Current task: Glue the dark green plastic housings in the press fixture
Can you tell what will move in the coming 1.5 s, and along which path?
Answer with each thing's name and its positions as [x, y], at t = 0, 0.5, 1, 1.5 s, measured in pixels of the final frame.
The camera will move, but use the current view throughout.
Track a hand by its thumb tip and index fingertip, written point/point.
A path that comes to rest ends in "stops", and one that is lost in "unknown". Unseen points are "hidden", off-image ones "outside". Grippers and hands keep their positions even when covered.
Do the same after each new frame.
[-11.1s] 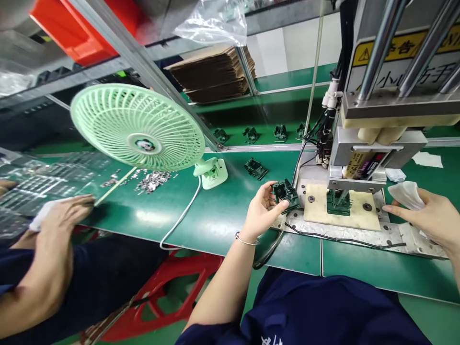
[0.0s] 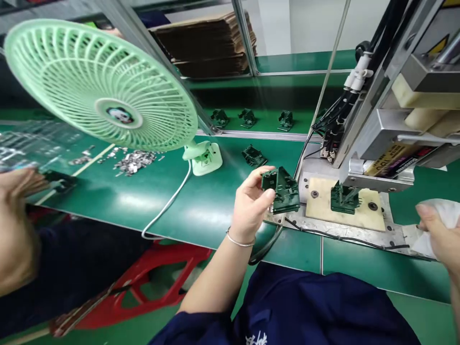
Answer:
dark green plastic housing: [281, 191] [292, 197] stops
left hand: [277, 192]/[273, 174] [295, 201]/[288, 183] [296, 201]/[289, 184] [298, 205]/[290, 186]

